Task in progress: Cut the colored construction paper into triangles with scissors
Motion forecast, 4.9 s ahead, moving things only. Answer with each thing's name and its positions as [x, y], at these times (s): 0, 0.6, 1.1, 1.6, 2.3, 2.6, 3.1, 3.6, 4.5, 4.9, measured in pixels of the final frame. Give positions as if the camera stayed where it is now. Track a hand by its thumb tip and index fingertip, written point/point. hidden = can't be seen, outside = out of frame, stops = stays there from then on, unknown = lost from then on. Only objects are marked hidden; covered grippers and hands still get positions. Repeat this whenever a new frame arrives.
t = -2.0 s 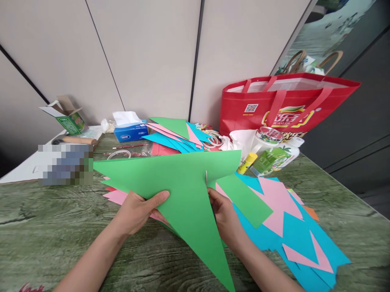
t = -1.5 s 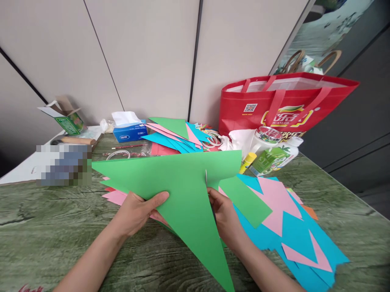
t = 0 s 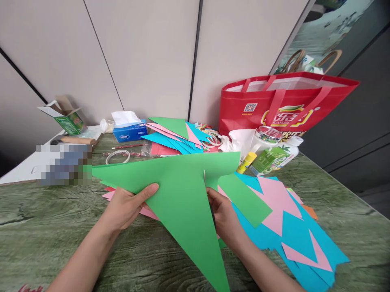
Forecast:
black-handled scissors: [205, 182] [209, 180] [209, 180] [209, 180] [209, 178] [210, 178] [211, 179] [212, 180] [212, 184] [212, 195]
green paper triangle: [178, 195] [181, 198] [182, 198] [182, 198] [182, 199] [184, 203] [186, 206] [186, 206] [186, 207] [177, 198]
left hand: [160, 187]/[158, 179] [161, 189]/[161, 181] [163, 190]/[163, 180] [162, 189]/[163, 179] [159, 186]/[160, 180] [159, 193]/[157, 203] [160, 194]/[163, 186] [159, 194]/[163, 187] [160, 195]/[162, 188] [160, 185]/[163, 185]
right hand: [190, 210]/[191, 193] [193, 206]/[195, 193] [194, 206]/[194, 192] [195, 204]/[196, 198] [193, 207]/[195, 193] [194, 205]/[196, 191] [194, 204]/[197, 189] [195, 205]/[197, 192] [196, 204]/[199, 193] [199, 195]/[199, 196]

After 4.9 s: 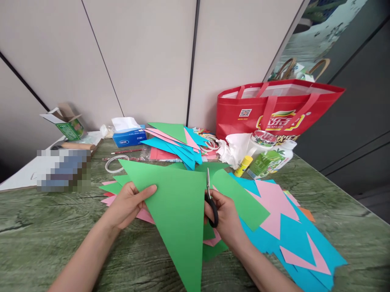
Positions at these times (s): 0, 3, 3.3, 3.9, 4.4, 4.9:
black-handled scissors: [210, 200] hidden [262, 212] [214, 190] [225, 178] [212, 191]
green paper triangle: [175, 203] [170, 132] [170, 132] [170, 132] [170, 132] hidden
creased pointed green paper sheet: hidden [151, 205] [156, 202] [164, 192] [170, 176] [146, 152]
long green paper strip: [213, 243] hidden [236, 189] [251, 206] stops
left hand: [159, 190]/[162, 189] [127, 160]/[138, 159] [137, 163]/[146, 162] [140, 173]/[135, 152] [166, 192]/[169, 202] [171, 189]/[165, 202]

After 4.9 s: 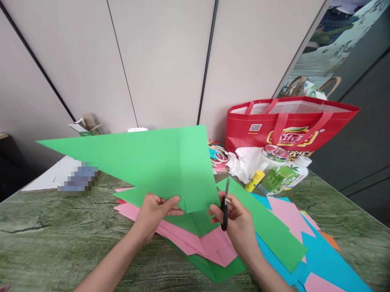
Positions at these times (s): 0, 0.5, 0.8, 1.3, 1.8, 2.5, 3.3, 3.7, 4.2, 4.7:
black-handled scissors: [225, 205] [199, 230] [220, 214] [222, 213] [200, 230] [199, 229] [203, 232] stops
creased pointed green paper sheet: [161, 162] [152, 151] [158, 165] [157, 165] [156, 146] [164, 153] [164, 152] [165, 152] stops
left hand: [183, 199]/[178, 212] [180, 186]/[177, 189] [197, 196]/[195, 202] [198, 198]/[196, 202] [185, 186]/[183, 186] [188, 192]/[185, 184] [190, 194]/[187, 185] [191, 195]/[188, 187] stops
right hand: [211, 207]/[217, 197] [187, 246]/[187, 229] [202, 213]/[210, 203] [209, 205]/[213, 204] [185, 245]/[189, 225] [189, 235]/[187, 225] [191, 243]/[190, 226] [192, 244]/[190, 227] stops

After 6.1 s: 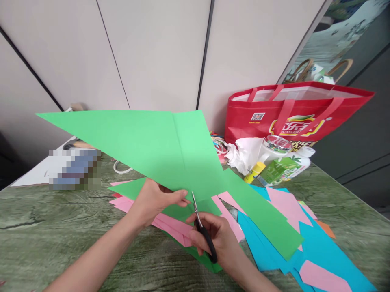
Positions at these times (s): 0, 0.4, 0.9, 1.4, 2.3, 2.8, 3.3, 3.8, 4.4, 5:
creased pointed green paper sheet: [160, 146] [160, 146] [168, 153] [168, 153] [156, 149] [162, 149] [158, 149] [158, 148] [160, 149] [162, 152]
left hand: [191, 195]/[185, 186] [190, 194]/[186, 187] [194, 201]/[193, 200] [194, 201]/[191, 194] [185, 187]/[183, 181] [190, 191]/[187, 183] [189, 191]/[188, 195] [189, 191]/[188, 180] stops
right hand: [185, 237]/[188, 227] [186, 234]/[189, 228] [186, 239]/[192, 225] [185, 235]/[190, 225] [186, 234]/[190, 221] [189, 241]/[195, 225] [188, 236]/[198, 230] [188, 238]/[197, 232] [187, 234]/[192, 229] [187, 233]/[201, 230]

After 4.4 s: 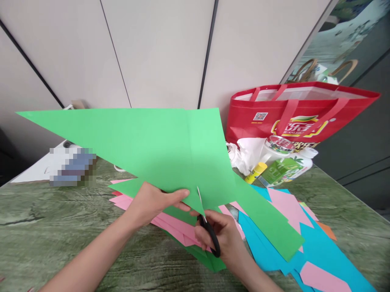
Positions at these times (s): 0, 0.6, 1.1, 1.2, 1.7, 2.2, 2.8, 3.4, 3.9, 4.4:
black-handled scissors: [205, 222] [206, 222] [209, 225] [209, 225] [209, 226] [210, 226] [207, 222] [205, 222] [206, 227] [215, 229]
creased pointed green paper sheet: [161, 148] [164, 150] [169, 155] [169, 155] [169, 155] [169, 155] [160, 150] [154, 145] [163, 148] [169, 158]
left hand: [190, 191]/[189, 182] [192, 192]/[191, 182] [195, 198]/[195, 184] [195, 198]/[195, 185] [196, 199]/[194, 186] [196, 200]/[193, 189] [187, 184]/[186, 177] [182, 177]/[179, 166] [184, 180]/[185, 175] [191, 194]/[189, 186]
right hand: [188, 233]/[193, 229] [188, 233]/[202, 230] [189, 232]/[201, 220] [190, 232]/[203, 222] [190, 234]/[206, 225] [189, 232]/[204, 225] [188, 228]/[203, 223] [189, 230]/[202, 218] [190, 235]/[196, 203] [192, 234]/[199, 217]

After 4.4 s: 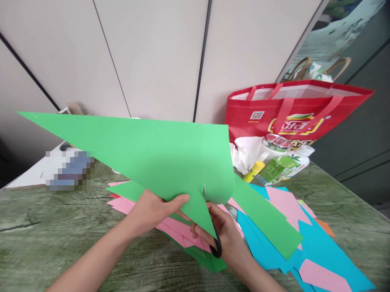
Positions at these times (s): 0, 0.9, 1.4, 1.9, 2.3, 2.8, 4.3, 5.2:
black-handled scissors: [213, 230] [214, 228] [214, 226] [215, 233] [205, 228] stops
creased pointed green paper sheet: [166, 159] [166, 159] [167, 159] [174, 164] [159, 173] [160, 179] [163, 183] [163, 182]
left hand: [189, 195]/[187, 187] [191, 197]/[190, 193] [192, 196]/[191, 188] [180, 182]/[181, 169] [173, 198]/[168, 179] [171, 207]/[166, 190] [177, 211]/[168, 195] [178, 212]/[169, 193]
right hand: [190, 235]/[197, 218] [191, 238]/[200, 221] [191, 234]/[199, 225] [189, 236]/[196, 222] [185, 246]/[193, 224] [184, 243]/[189, 224] [185, 243]/[189, 226] [184, 242]/[187, 227]

